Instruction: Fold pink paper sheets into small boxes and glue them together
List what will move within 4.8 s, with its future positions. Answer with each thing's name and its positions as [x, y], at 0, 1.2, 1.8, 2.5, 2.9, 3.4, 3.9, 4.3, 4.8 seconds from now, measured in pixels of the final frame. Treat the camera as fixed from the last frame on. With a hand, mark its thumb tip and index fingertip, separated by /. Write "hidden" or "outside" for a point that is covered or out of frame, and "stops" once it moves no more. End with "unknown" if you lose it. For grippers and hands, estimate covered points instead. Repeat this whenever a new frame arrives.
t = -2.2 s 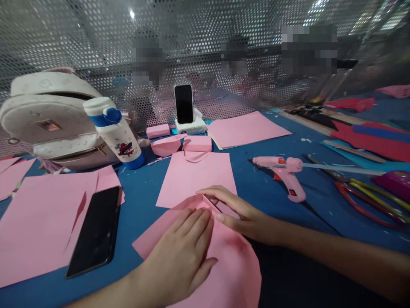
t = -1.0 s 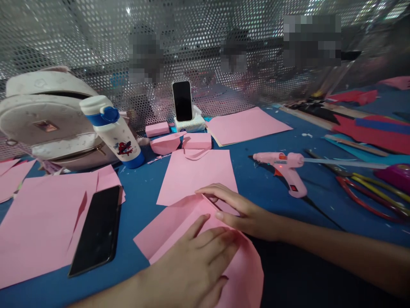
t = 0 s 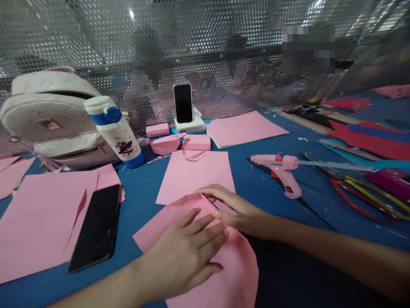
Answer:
left hand: [220, 270]/[229, 234] [216, 245]/[209, 213] [209, 258]/[221, 226] [222, 279]/[237, 241] [219, 269]/[238, 240] [222, 266]/[229, 232] [220, 262]/[218, 222] [218, 256]/[214, 218] [217, 250]/[214, 217]

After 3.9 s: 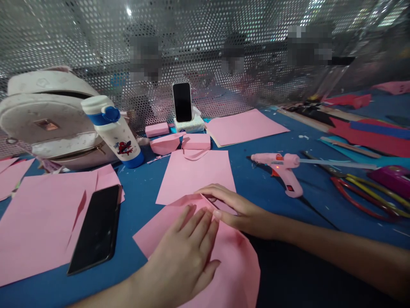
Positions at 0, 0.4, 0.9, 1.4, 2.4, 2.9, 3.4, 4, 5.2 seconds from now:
left hand: [221, 262]/[219, 222] [219, 257]/[215, 218] [218, 251]/[215, 217] [215, 251]/[214, 218] [213, 265]/[231, 236] [218, 266]/[233, 239] [218, 267]/[231, 241] [216, 270]/[235, 248] [215, 273]/[239, 245]

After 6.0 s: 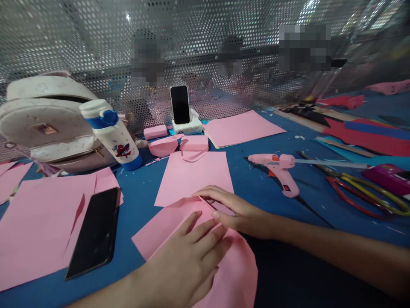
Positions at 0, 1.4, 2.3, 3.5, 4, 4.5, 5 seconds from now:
folded pink paper box: [204, 252] [203, 228] [199, 214] [199, 193] [195, 192] [187, 194] [187, 193]
left hand: [216, 267]/[234, 237] outside [195, 251]/[184, 238] [170, 198]/[166, 176] [170, 203]/[158, 170] [162, 200]/[141, 169] [167, 195]/[162, 183]
right hand: [213, 213]/[194, 197] [222, 179]/[221, 182] [223, 202]/[210, 188] [224, 192]/[226, 203] [227, 202]/[226, 212] [213, 219]/[205, 178] [212, 208]/[202, 192]

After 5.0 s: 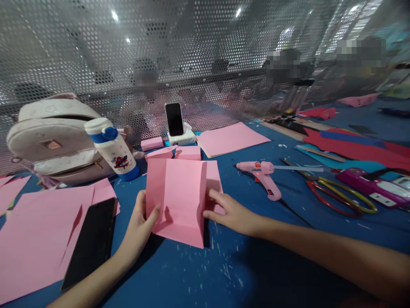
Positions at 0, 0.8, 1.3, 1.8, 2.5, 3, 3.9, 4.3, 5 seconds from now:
folded pink paper box: [179, 199] [184, 213] [182, 214] [186, 218] [192, 215] [177, 197] [164, 188] [168, 189] [172, 193]
left hand: [161, 201]/[157, 191] [171, 208]/[172, 201] [164, 201]/[162, 221] [167, 208]/[174, 195] [169, 219]/[166, 236] [164, 208]/[178, 211] [155, 198]/[162, 211] [157, 199]/[168, 198] [155, 207]/[168, 192]
right hand: [202, 212]/[193, 197] [204, 209]/[194, 203] [202, 207]/[206, 214] [208, 178]/[198, 164] [169, 176]/[170, 178] [158, 158]/[157, 159] [167, 182]/[159, 188] [158, 189]/[162, 190] [159, 197]/[157, 199]

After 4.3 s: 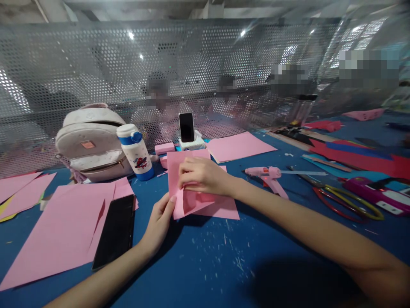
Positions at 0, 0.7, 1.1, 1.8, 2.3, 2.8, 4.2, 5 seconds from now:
folded pink paper box: [187, 187] [190, 190] [190, 190] [189, 190] [189, 190] [190, 191] [194, 201] [196, 198]
left hand: [178, 195]/[186, 195] [177, 201]/[185, 190] [175, 202]/[185, 192] [179, 207]/[187, 193] [176, 200]/[185, 188] [177, 199]/[187, 188] [176, 196]/[186, 190] [178, 200]/[181, 192]
right hand: [180, 185]/[182, 187] [180, 193]/[178, 195] [178, 198]/[174, 200] [179, 200]/[175, 201] [183, 193]/[181, 197] [183, 189]/[180, 196] [185, 193]/[176, 191] [182, 195]/[178, 189]

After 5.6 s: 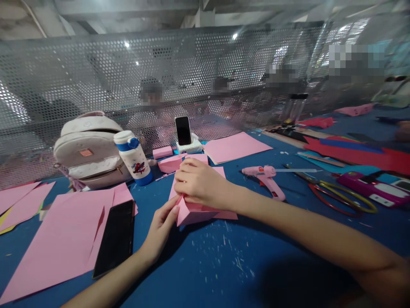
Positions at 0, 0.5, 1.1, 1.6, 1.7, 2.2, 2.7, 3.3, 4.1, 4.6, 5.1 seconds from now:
folded pink paper box: [193, 200] [187, 199] [189, 198] [191, 197] [191, 197] [192, 195] [192, 193] [191, 195] [191, 194] [190, 194] [189, 190]
left hand: [179, 204]/[184, 195] [182, 210]/[184, 194] [178, 205]/[186, 193] [184, 212]/[186, 194] [184, 212]/[187, 194] [182, 211]/[191, 196] [172, 199]/[180, 198] [188, 213]/[186, 198] [188, 213]/[189, 208] [184, 213]/[184, 201] [177, 205]/[175, 183]
right hand: [180, 191]/[182, 191] [175, 192]/[179, 196] [179, 189]/[182, 195] [181, 190]/[185, 195] [182, 190]/[186, 196] [183, 193]/[188, 196] [184, 184]/[189, 188] [186, 194]/[181, 196] [181, 197]/[180, 198] [181, 201]/[181, 200] [183, 186]/[184, 190]

